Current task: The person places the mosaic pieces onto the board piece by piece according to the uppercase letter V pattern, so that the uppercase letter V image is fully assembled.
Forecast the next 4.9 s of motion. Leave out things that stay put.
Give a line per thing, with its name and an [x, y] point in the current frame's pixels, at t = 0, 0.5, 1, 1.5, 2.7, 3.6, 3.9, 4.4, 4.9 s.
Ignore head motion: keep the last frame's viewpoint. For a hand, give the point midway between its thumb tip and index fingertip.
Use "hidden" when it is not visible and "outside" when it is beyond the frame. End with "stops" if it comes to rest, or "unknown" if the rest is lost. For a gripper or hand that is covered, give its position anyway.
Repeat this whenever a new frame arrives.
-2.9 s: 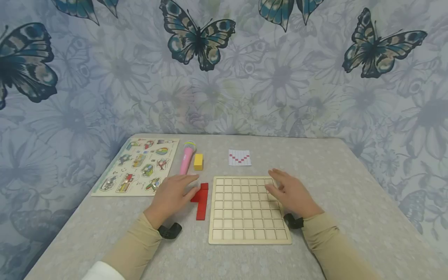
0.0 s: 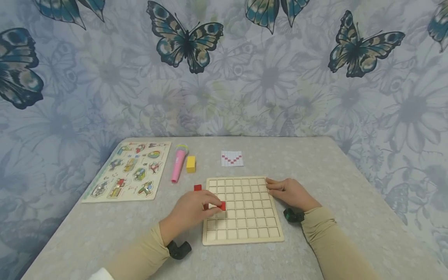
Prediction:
red square mosaic tile: [222, 206] [240, 223] stops
left hand: [216, 209] [234, 227] [236, 227] [238, 228] [190, 180] [192, 187] [193, 186] [191, 183] [196, 185]

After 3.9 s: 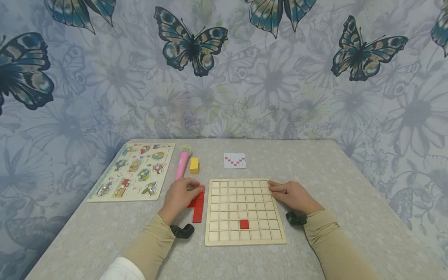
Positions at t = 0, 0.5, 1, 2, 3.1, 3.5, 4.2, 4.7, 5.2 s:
red square mosaic tile: [202, 188] [202, 188] [206, 190] [227, 205] [234, 215] stops
left hand: [196, 187] [194, 184] [199, 186] [221, 202] [228, 212] [228, 213] [225, 205] [197, 183] [194, 191]

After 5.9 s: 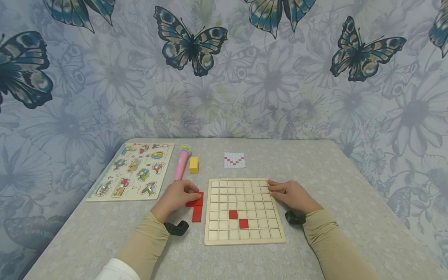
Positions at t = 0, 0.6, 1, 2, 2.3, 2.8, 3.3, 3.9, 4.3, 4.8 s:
red square mosaic tile: [200, 195] [200, 195] [200, 195] [201, 192] [203, 194] [211, 197] [220, 201] [223, 205] stops
left hand: [193, 194] [193, 193] [193, 193] [193, 190] [195, 190] [203, 194] [213, 198] [216, 202] stops

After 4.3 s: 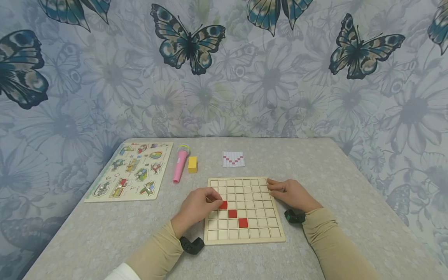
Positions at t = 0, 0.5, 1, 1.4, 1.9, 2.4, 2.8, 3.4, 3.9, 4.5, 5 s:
red square mosaic tile: [189, 203] [189, 203] [189, 203] [189, 203] [189, 203] [189, 203] [189, 203] [189, 203] [189, 202] [196, 195] [212, 201]
left hand: [216, 202] [217, 203] [216, 203] [216, 204] [216, 205] [207, 191] [191, 185] [185, 200] [183, 203] [191, 197] [206, 203]

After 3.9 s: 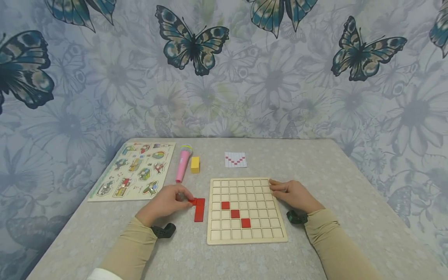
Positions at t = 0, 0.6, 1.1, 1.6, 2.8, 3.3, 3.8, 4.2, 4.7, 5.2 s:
red square mosaic tile: [193, 201] [199, 195] [215, 201] [216, 201] stops
left hand: [187, 202] [194, 197] [209, 203] [210, 203] [199, 193] [192, 194] stops

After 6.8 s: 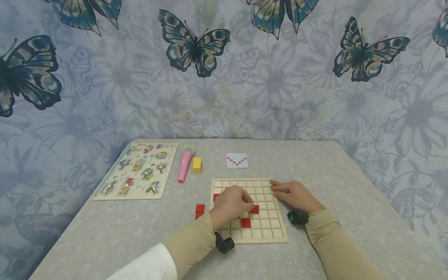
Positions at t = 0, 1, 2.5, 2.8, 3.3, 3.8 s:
left hand: [246, 206] [246, 210] [195, 207] [195, 207] [194, 207] [193, 204]

